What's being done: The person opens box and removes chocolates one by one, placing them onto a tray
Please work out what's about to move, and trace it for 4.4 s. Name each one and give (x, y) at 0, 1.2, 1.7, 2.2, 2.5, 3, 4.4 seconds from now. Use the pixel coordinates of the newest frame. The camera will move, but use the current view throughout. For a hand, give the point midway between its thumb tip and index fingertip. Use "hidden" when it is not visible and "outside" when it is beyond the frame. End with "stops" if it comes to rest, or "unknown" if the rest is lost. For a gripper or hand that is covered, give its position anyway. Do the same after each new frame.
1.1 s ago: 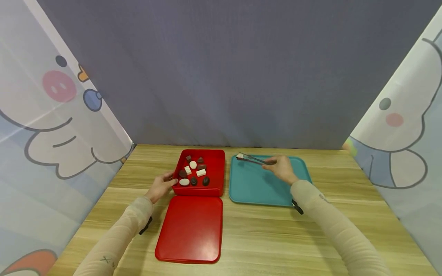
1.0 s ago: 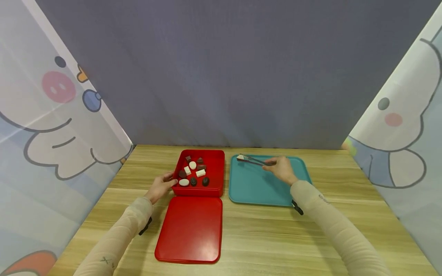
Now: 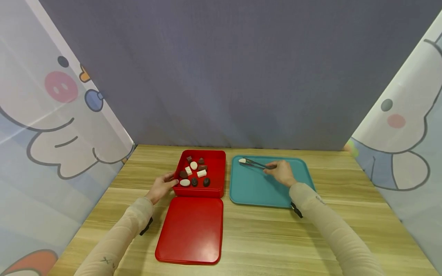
metal tongs: (258, 165) (260, 158) (250, 157) (238, 162) (233, 166) (227, 173) (219, 176)
right hand: (266, 171) (268, 165) (260, 163) (246, 168) (241, 171) (235, 178) (224, 180)

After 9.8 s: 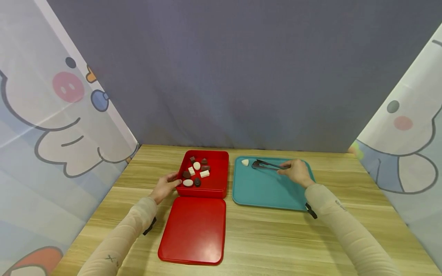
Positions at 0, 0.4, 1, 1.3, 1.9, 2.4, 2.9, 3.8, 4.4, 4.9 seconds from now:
metal tongs: (271, 166) (272, 165) (269, 159) (260, 154) (240, 156) (226, 158) (218, 160) (213, 162) stops
right hand: (281, 171) (281, 171) (278, 165) (269, 160) (248, 161) (233, 163) (224, 165) (218, 165) stops

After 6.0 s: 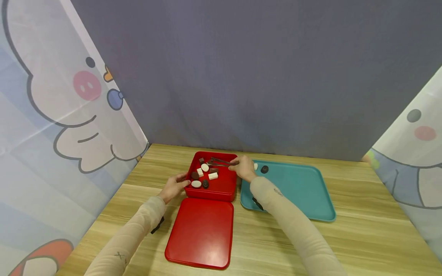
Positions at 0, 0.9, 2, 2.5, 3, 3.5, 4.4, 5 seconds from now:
metal tongs: (222, 163) (226, 162) (243, 161) (263, 161) (280, 164) (292, 170) (296, 174) (296, 173)
brown heart-shaped chocolate: (211, 162) (211, 160) (224, 157) (243, 156) (260, 158) (273, 162) (278, 167) (278, 167)
right hand: (228, 167) (233, 168) (252, 168) (273, 168) (291, 172) (304, 176) (308, 181) (308, 181)

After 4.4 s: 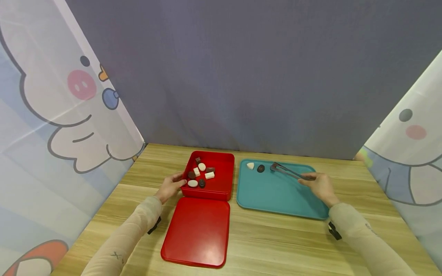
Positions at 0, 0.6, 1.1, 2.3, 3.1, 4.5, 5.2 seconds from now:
metal tongs: (291, 172) (291, 172) (293, 173) (287, 169) (269, 162) (241, 165) (233, 167)
right hand: (303, 180) (303, 180) (303, 181) (300, 177) (277, 170) (248, 170) (241, 172)

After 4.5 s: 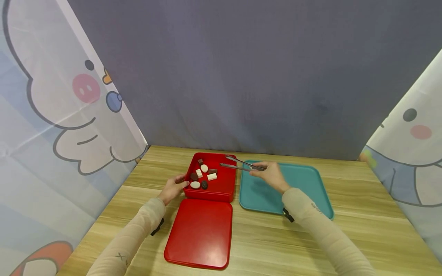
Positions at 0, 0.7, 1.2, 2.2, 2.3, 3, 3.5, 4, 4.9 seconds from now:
metal tongs: (243, 166) (236, 168) (231, 170) (227, 169) (227, 170) (225, 170) (226, 170) (228, 169) (238, 166)
brown rectangular chocolate: (212, 170) (212, 170) (212, 170) (212, 170) (212, 170) (214, 169) (214, 168) (216, 168) (221, 163)
right hand: (251, 171) (243, 173) (238, 174) (232, 173) (232, 173) (233, 173) (233, 174) (234, 173) (246, 172)

